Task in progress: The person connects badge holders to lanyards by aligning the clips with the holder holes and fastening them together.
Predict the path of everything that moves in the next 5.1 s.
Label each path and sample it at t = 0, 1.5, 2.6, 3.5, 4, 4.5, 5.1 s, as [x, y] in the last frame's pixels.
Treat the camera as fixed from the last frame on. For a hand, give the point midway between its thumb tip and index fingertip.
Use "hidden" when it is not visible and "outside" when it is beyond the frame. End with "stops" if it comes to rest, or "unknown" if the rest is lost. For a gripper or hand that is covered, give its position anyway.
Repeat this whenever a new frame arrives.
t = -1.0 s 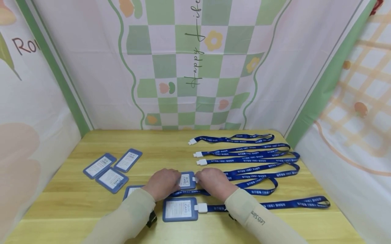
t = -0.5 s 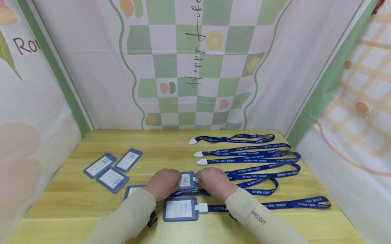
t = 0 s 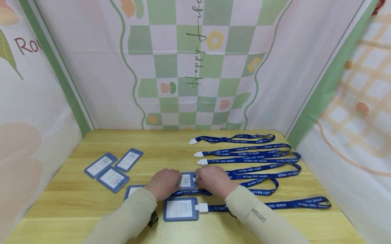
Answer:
right hand: [205, 179] [211, 162] [211, 164] [211, 165] [210, 165] [208, 166] [206, 166]

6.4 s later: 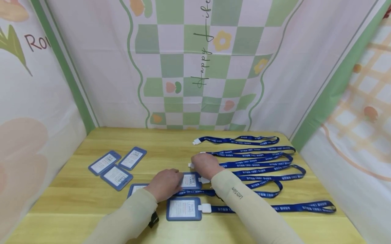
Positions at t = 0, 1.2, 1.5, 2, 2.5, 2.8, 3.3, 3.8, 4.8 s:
blue lanyard with white clip: [243, 163] [238, 164] [237, 164] [235, 164] [234, 164] [232, 164] [230, 164] [228, 165] [225, 165]
right hand: [203, 167] [199, 167] [197, 168] [196, 168] [193, 168] [193, 168] [191, 169] [189, 169] [185, 171]

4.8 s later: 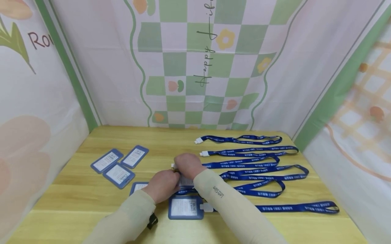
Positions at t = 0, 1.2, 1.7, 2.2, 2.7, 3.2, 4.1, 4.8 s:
blue badge holder with white card: [135, 157] [135, 157] [135, 157] [135, 157] [135, 156] [135, 157] [139, 158] [144, 160]
left hand: [187, 184] [161, 156] [151, 150] [148, 152] [149, 158] [148, 165] [153, 165] [156, 165]

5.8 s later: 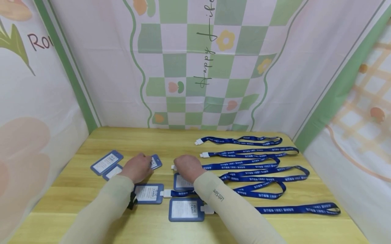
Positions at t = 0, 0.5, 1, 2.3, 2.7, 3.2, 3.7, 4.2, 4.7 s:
blue badge holder with white card: [147, 164] [148, 165] [149, 166] [151, 167] [152, 168] stops
left hand: [159, 166] [160, 167] [161, 169] [164, 171] [165, 170] stops

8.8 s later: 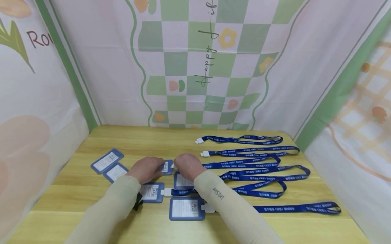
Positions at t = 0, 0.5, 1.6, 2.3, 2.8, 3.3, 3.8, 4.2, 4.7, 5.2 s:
right hand: [188, 169] [187, 168] [187, 169] [185, 168] [187, 167] [190, 168] [194, 169] [196, 168] [199, 166] [200, 160]

